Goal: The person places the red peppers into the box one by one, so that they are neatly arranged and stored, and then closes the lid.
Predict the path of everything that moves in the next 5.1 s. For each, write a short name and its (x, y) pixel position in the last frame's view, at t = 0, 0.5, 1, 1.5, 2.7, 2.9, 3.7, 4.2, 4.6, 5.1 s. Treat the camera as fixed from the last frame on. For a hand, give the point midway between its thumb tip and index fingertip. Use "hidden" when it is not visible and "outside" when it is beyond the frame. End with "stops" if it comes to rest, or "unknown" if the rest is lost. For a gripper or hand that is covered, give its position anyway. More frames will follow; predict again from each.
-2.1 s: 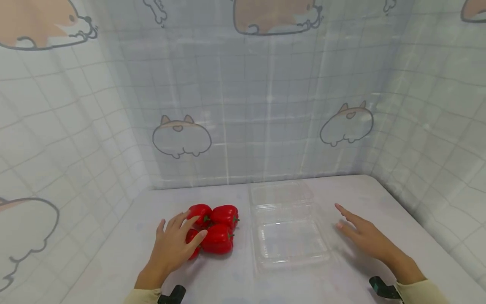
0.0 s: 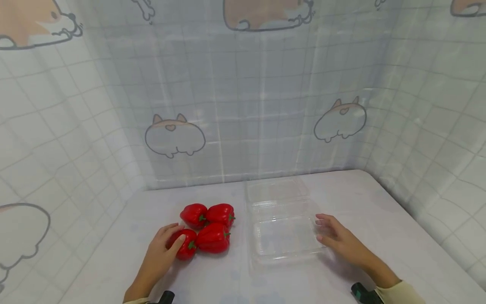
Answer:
red bell pepper: (184, 244) (183, 244) (182, 242) (181, 240) (182, 218) (183, 214) (213, 207) (231, 205) (244, 204) (256, 205)
left hand: (177, 232) (178, 236) (177, 244) (174, 242) (172, 217) (175, 214) (206, 206) (224, 204) (238, 202) (252, 204)

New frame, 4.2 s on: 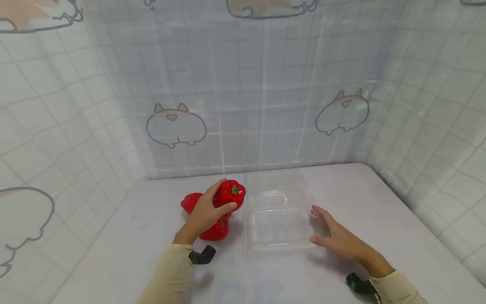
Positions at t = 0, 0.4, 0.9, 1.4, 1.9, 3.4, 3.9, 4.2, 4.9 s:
red bell pepper: (231, 195) (244, 194) (256, 196) (265, 198) (275, 199) (290, 208) (292, 209) stops
left hand: (224, 194) (239, 192) (252, 195) (262, 198) (271, 197) (289, 204) (290, 205) stops

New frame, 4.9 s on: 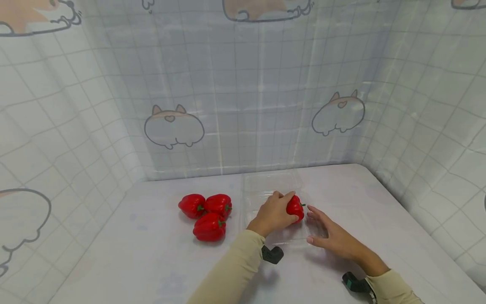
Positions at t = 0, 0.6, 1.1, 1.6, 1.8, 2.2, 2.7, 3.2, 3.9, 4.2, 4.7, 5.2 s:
left hand: (290, 207) (289, 208) (289, 211) (287, 209) (287, 209) (286, 209) (282, 210) (281, 209) (275, 211) (262, 213) (240, 215) (218, 216)

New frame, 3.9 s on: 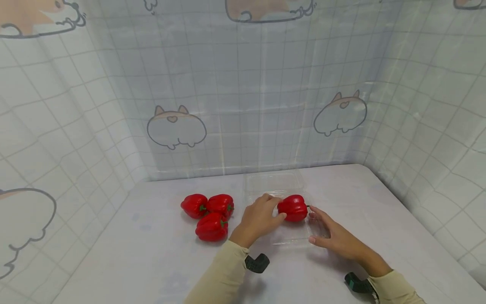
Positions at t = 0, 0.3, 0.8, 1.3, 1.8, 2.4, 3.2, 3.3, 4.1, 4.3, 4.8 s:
left hand: (277, 210) (265, 213) (242, 215) (221, 215) (206, 215) (196, 214) (197, 219) (197, 219) (202, 221) stops

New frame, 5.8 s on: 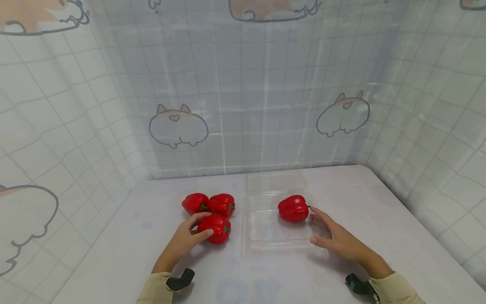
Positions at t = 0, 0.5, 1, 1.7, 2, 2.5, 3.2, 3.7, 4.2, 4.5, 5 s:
red bell pepper: (215, 229) (214, 229) (215, 229) (217, 227) (217, 227) (217, 224) (224, 224) (226, 224) (228, 221) (232, 213) (241, 205)
left hand: (205, 224) (205, 225) (206, 225) (205, 224) (206, 220) (206, 219) (212, 220) (214, 221) (215, 218) (221, 211) (233, 201)

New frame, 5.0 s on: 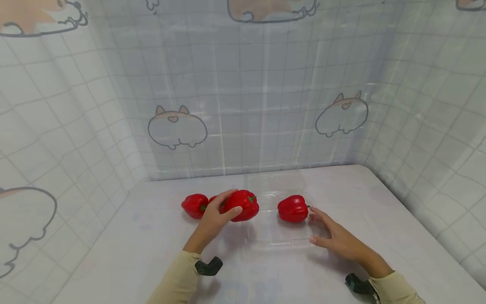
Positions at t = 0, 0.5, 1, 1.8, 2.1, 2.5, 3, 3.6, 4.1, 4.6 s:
red bell pepper: (241, 205) (247, 203) (255, 200) (260, 201) (262, 202) (263, 203) (264, 206) (265, 210) stops
left hand: (232, 202) (241, 200) (249, 198) (254, 198) (256, 199) (258, 200) (261, 203) (262, 209) stops

